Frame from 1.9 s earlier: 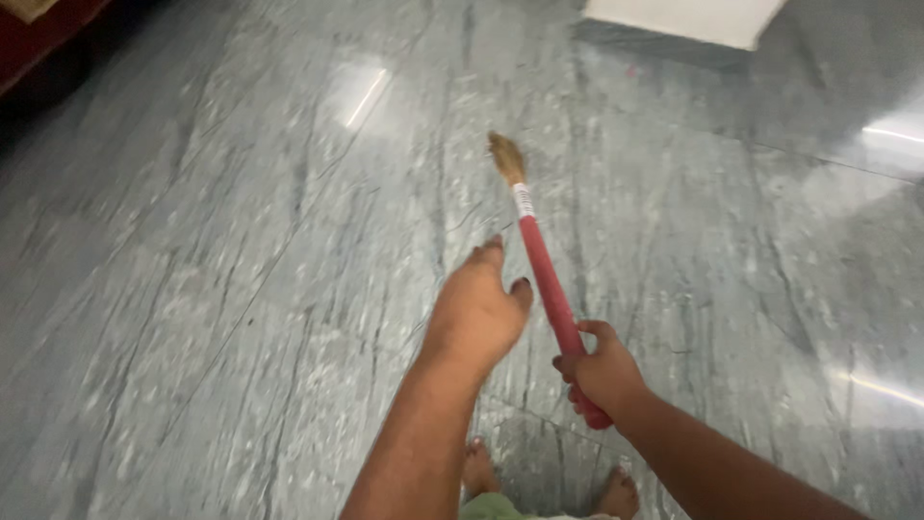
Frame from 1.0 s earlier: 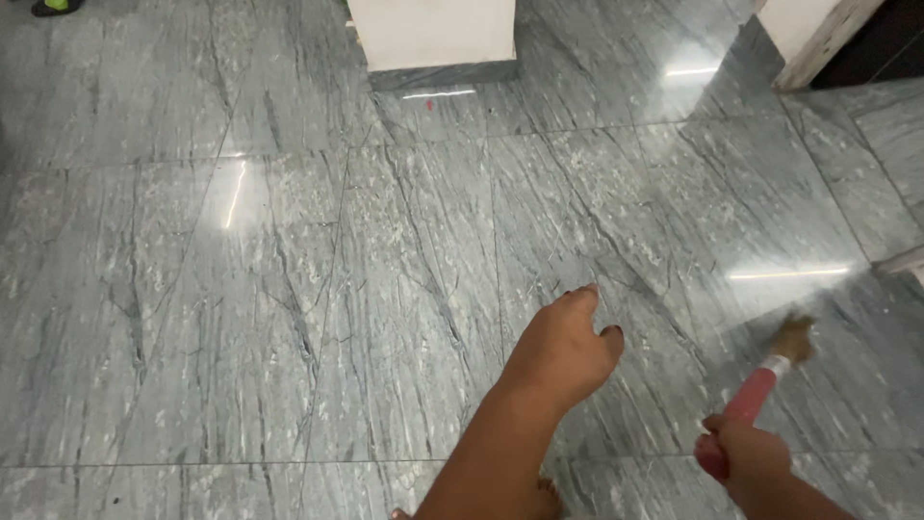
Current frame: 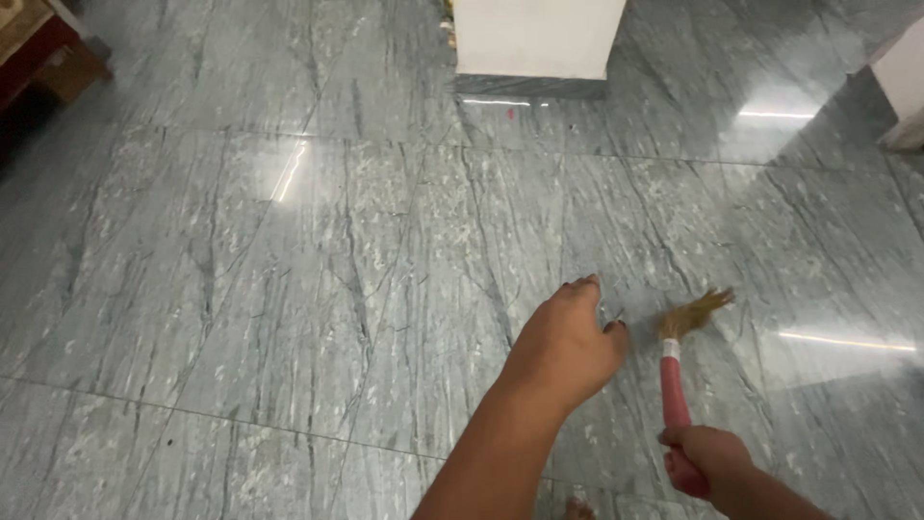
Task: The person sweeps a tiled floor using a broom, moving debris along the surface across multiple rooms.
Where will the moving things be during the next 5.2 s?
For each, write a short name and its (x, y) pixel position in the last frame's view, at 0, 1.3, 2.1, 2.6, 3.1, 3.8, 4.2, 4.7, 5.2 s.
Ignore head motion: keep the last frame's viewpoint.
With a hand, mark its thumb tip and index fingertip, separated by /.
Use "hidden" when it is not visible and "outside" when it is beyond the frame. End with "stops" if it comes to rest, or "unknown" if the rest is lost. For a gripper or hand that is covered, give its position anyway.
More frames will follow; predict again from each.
grass broom with red handle: (671, 376) (411, 307) (692, 246) (720, 277) (674, 295) (467, 339) (407, 252) (620, 199) (764, 276)
left hand: (614, 326)/(587, 279) (465, 305)/(436, 273) (694, 251)/(666, 214) (730, 254)/(707, 216) (616, 261)/(590, 233) (419, 280)/(400, 269) (439, 253)/(425, 250) (604, 204)/(577, 179) (724, 204)/(700, 174)
right hand: (662, 435)/(669, 445) (477, 354)/(482, 365) (709, 281)/(709, 292) (720, 320)/(721, 325) (670, 318)/(671, 329) (486, 388)/(489, 374) (535, 307)/(533, 305) (647, 291)/(658, 297) (764, 330)/(763, 341)

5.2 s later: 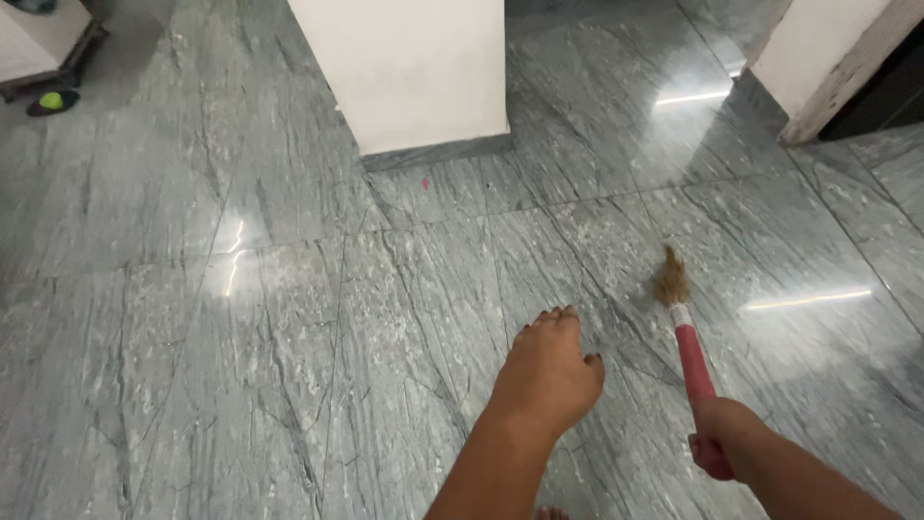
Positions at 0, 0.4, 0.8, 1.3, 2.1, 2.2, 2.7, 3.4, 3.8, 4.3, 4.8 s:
grass broom with red handle: (690, 350) (631, 355) (546, 366) (369, 386) (389, 327) (452, 298) (684, 330) (645, 343) (535, 362) (363, 403) (270, 383)
left hand: (592, 359)/(566, 314) (525, 368)/(504, 332) (420, 386)/(404, 348) (384, 388)/(370, 359) (436, 356)/(419, 339) (475, 347)/(462, 331) (652, 322)/(641, 285) (602, 339)/(580, 294) (439, 394)/(423, 361) (293, 453)/(307, 446) (291, 407)/(282, 382)
right hand: (702, 413)/(704, 426) (626, 410)/(643, 414) (550, 447)/(563, 450) (429, 484)/(440, 473) (448, 399)/(450, 407) (499, 359)/(497, 375) (702, 358)/(702, 371) (652, 390)/(666, 398) (543, 423)/(557, 422) (391, 467)/(401, 465) (343, 430)/(345, 426)

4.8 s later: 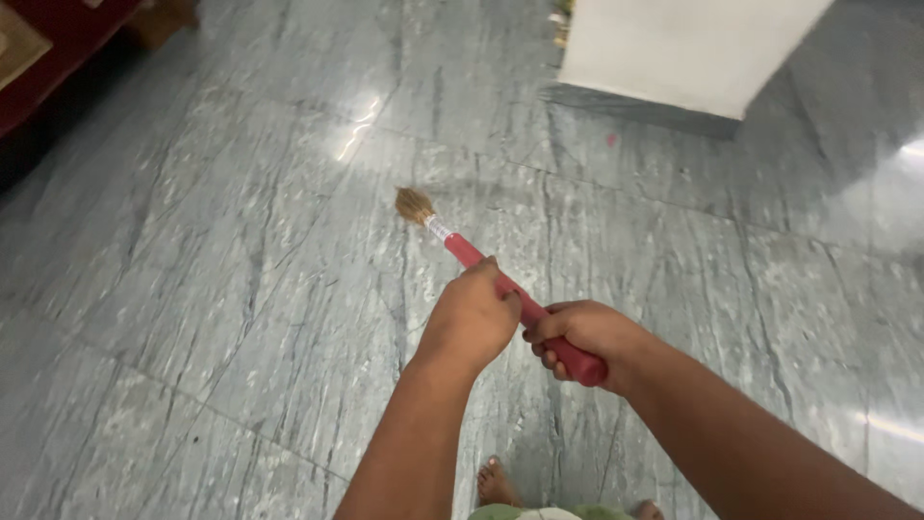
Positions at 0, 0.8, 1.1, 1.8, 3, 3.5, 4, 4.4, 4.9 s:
grass broom with red handle: (474, 260) (894, 306) (920, 380) (790, 336) (710, 191) outside outside outside (765, 301)
left hand: (509, 292)/(495, 264) (871, 300)/(844, 261) outside/(910, 274) (817, 265)/(803, 238) (762, 227)/(740, 211) outside outside outside (776, 253)/(761, 229)
right hand: (531, 334)/(528, 330) (876, 364)/(871, 373) (894, 421)/(895, 426) (775, 395)/(783, 402) (745, 280)/(732, 274) outside outside (920, 470)/(921, 487) (761, 356)/(774, 367)

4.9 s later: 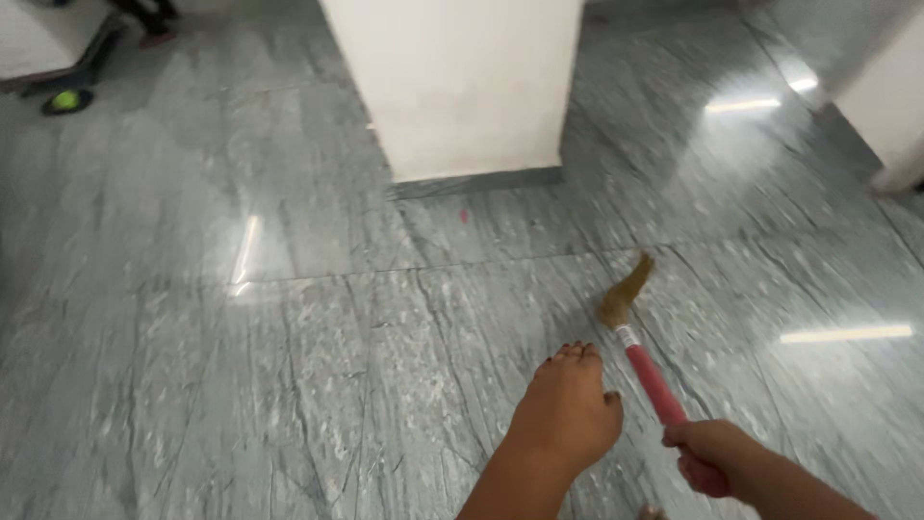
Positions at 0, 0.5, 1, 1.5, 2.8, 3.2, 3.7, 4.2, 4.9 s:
grass broom with red handle: (648, 373) (478, 360) (520, 299) (734, 269) (692, 331) (571, 336) (452, 366) (471, 306) (769, 285)
left hand: (608, 394)/(591, 361) (532, 398)/(515, 372) (565, 384)/(555, 368) (703, 346)/(683, 325) (642, 357)/(615, 335) (533, 385)/(512, 373) (452, 399)/(434, 379) (561, 387)/(525, 362) (719, 325)/(679, 298)
right hand: (665, 435)/(681, 443) (541, 401)/(561, 426) (580, 352)/(582, 360) (751, 318)/(758, 336) (696, 392)/(693, 392) (605, 411)/(601, 402) (539, 429)/(519, 396) (590, 387)/(565, 353) (792, 354)/(787, 353)

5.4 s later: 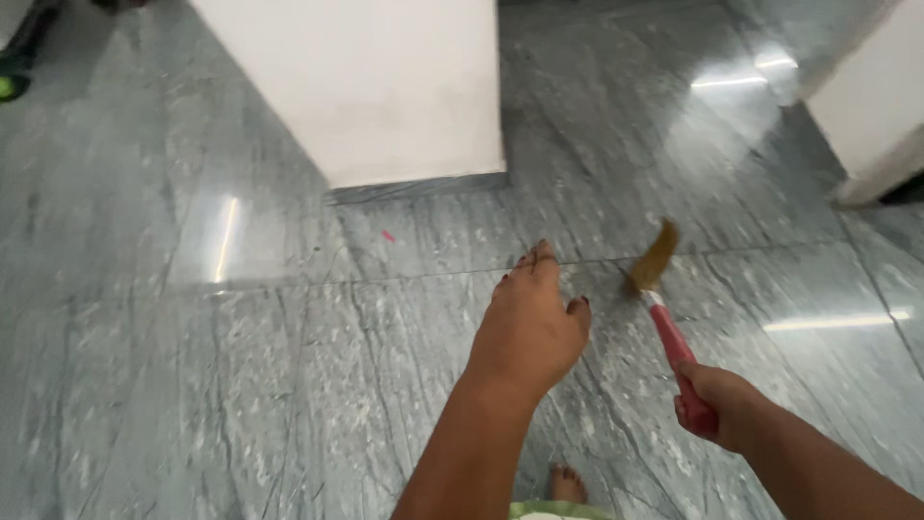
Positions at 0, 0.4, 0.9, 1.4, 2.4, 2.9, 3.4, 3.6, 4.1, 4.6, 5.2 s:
grass broom with red handle: (668, 332) (631, 320) (448, 318) (232, 380) (611, 262) (764, 362) (749, 361) (727, 358) (717, 368) (643, 373) (475, 370)
left hand: (578, 305)/(538, 249) (427, 343)/(379, 302) (336, 433)/(314, 406) (325, 466)/(307, 451) (541, 367)/(514, 343) (614, 387)/(582, 348) (616, 363)/(585, 333) (629, 352)/(602, 303) (616, 371)/(596, 309) (532, 357)/(514, 296) (389, 406)/(362, 349)
right hand: (677, 364)/(684, 384) (621, 350)/(639, 366) (472, 383)/(478, 381) (311, 435)/(309, 404) (635, 335)/(638, 332) (767, 396)/(761, 422) (722, 422)/(734, 432) (701, 427)/(708, 437) (692, 438)/(707, 444) (650, 449)/(660, 441) (501, 453)/(506, 444)

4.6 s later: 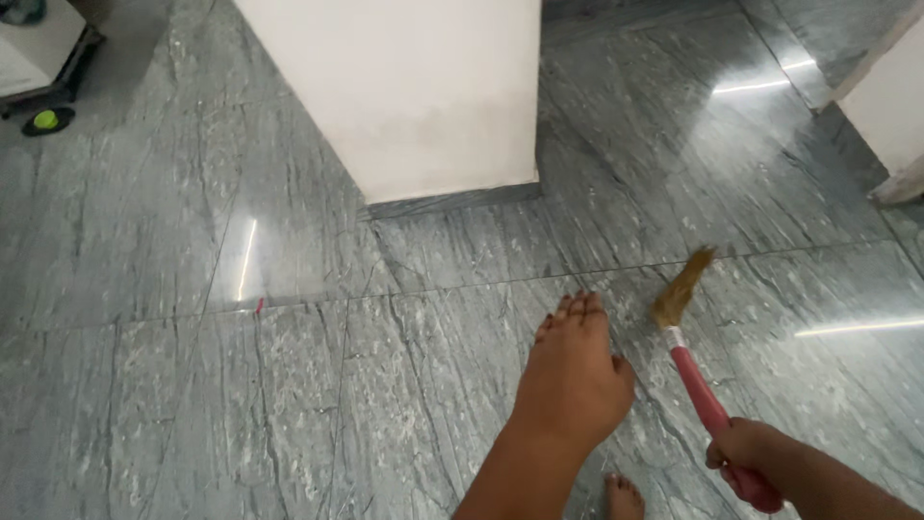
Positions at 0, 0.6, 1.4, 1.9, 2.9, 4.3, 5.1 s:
grass broom with red handle: (694, 381) (526, 379) (633, 363) outside outside outside outside
left hand: (613, 357)/(588, 297) (465, 409)/(433, 354) (657, 464)/(630, 388) outside/(726, 481) outside/(483, 484) outside outside
right hand: (710, 460)/(718, 451) (559, 463)/(561, 455) (644, 466)/(639, 457) outside outside outside outside

